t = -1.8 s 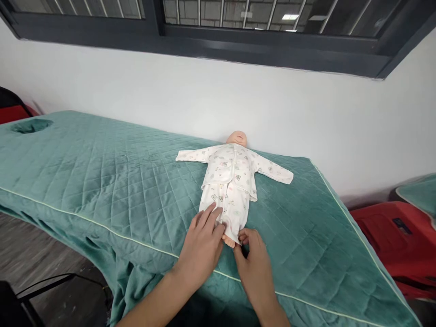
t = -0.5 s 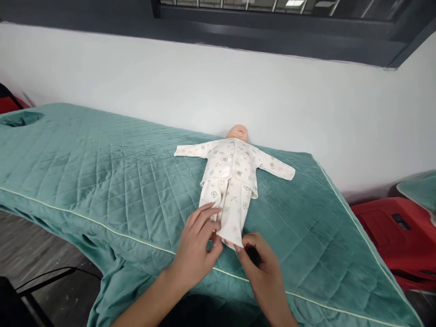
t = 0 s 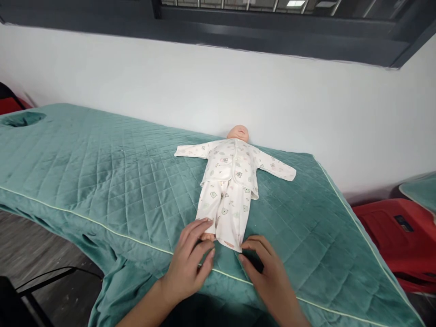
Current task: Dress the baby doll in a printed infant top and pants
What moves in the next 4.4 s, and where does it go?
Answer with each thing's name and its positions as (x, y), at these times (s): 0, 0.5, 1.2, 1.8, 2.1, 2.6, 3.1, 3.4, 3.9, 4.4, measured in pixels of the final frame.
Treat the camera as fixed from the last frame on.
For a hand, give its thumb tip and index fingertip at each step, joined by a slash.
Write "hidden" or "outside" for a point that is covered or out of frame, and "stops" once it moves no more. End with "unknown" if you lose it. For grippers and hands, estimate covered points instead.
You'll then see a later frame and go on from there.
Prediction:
left hand: (208, 248)/(216, 243) (208, 239)/(211, 240) (212, 239)/(217, 230) (207, 240)/(215, 235) (205, 240)/(212, 236) (204, 244)/(210, 242) (202, 245)/(210, 241) (207, 245)/(210, 239) (218, 240)/(223, 233) (212, 245)/(221, 241)
right hand: (243, 251)/(241, 248) (247, 243)/(245, 239) (244, 246)/(243, 229) (221, 232)/(217, 228) (222, 238)/(214, 234) (223, 242)/(214, 237) (230, 243)/(229, 236) (233, 246)/(229, 240) (234, 247)/(227, 246) (234, 247)/(228, 248)

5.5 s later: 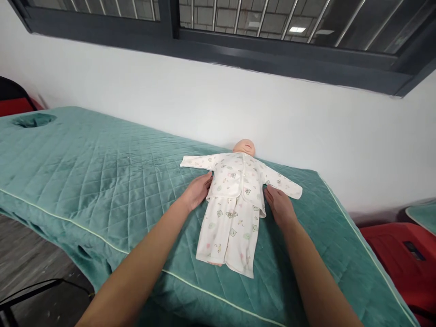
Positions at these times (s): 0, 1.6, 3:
left hand: (214, 172)/(219, 175) (229, 166)/(232, 168) (194, 159)/(198, 157)
right hand: (267, 184)/(266, 187) (263, 181)/(265, 178) (297, 190)/(301, 189)

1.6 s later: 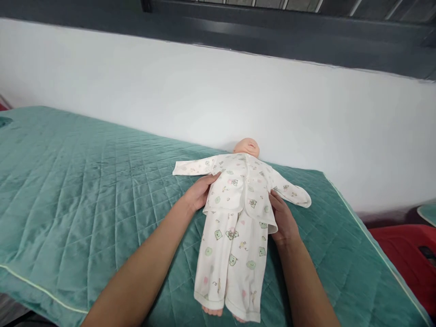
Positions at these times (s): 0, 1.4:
white printed infant romper pants: (233, 260) (226, 255)
left hand: (223, 175)/(226, 177) (180, 167)/(185, 164)
right hand: (265, 192)/(266, 187) (304, 200)/(309, 199)

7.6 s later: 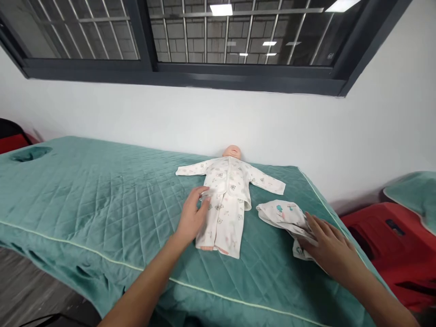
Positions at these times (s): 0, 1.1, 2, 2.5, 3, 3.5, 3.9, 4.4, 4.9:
cream garment with teal prints: (290, 223) (310, 233) stops
left hand: (208, 197)/(210, 188) (227, 161)/(233, 157) (228, 162)/(232, 163) (228, 164)/(231, 164) (228, 167)/(231, 165) (228, 166)/(230, 169) (226, 173)/(229, 174) stops
right hand: (298, 233)/(298, 214) (231, 165)/(230, 159) (233, 166)/(233, 162) (233, 172)/(230, 167) (232, 172)/(229, 166) (233, 176)/(234, 172) (229, 179)/(230, 178) (229, 178)/(230, 177) (230, 175)/(232, 176)

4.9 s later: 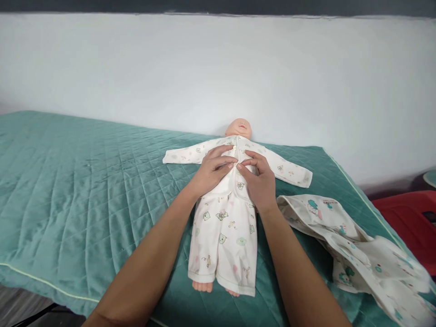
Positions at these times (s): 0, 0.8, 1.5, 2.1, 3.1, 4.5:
left hand: (233, 163)/(239, 163) (234, 167)/(228, 165) (205, 152)/(201, 151) (187, 151)/(186, 150) (206, 157)/(214, 149) (199, 156)/(201, 145)
right hand: (240, 165)/(241, 166) (233, 170)/(239, 168) (261, 161)/(266, 164) (266, 164)/(268, 166) (263, 166)/(257, 154) (266, 160)/(270, 154)

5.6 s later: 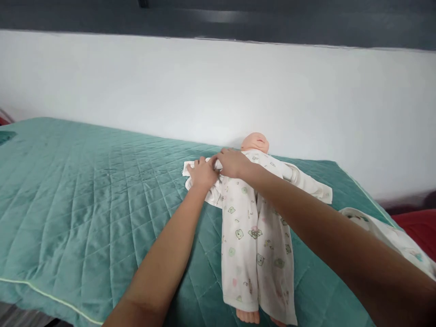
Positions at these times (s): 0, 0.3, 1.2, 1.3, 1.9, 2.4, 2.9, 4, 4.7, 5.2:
baby doll: (256, 202) (256, 203) (272, 206) (272, 206) (265, 208) (254, 205) (254, 205) (241, 205) (239, 200) (238, 203)
white printed infant top: (249, 184) (248, 185) (232, 184) (232, 184) (229, 186) (255, 187) (284, 194) stops
white printed infant romper pants: (257, 245) (257, 245) (273, 252) (274, 252) (267, 251) (261, 248) (261, 248) (261, 248) (266, 248) (264, 251)
left hand: (217, 168)/(216, 158) (217, 167)/(217, 157) (204, 163)/(208, 156) (203, 164)/(207, 155) (217, 166)/(217, 161) (206, 166)/(208, 159) (250, 161)/(256, 157) (282, 175)/(283, 172) (283, 161)/(285, 156) (285, 166)/(287, 158)
right hand: (222, 169)/(218, 160) (220, 169)/(219, 160) (236, 156)/(236, 151) (234, 155)/(235, 151) (234, 158)/(232, 152) (286, 173)/(280, 162) (299, 174)/(296, 169) (303, 173)/(302, 174) (307, 172)/(310, 173) (312, 171)/(315, 168)

